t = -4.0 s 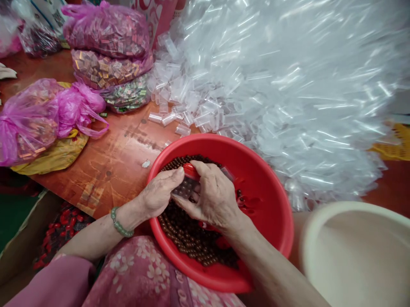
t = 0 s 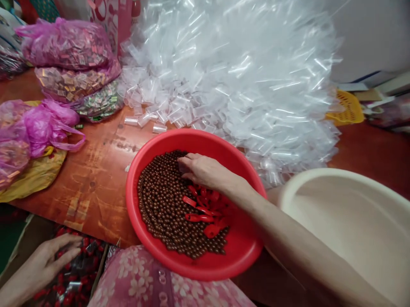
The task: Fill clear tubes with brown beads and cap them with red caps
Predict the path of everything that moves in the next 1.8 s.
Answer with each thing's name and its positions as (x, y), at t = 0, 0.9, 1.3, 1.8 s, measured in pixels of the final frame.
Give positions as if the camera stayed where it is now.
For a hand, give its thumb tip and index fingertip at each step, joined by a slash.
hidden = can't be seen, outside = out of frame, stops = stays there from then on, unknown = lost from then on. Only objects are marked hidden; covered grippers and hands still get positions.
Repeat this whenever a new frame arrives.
clear plastic tube: (184, 167) (169, 186) hidden hidden
left hand: (80, 248)/(85, 244) (159, 190)/(167, 187) (156, 177)/(161, 162) (146, 168)/(154, 157)
right hand: (184, 174)/(178, 164) (170, 189)/(166, 183) (190, 155)/(185, 158) (160, 184)/(153, 187)

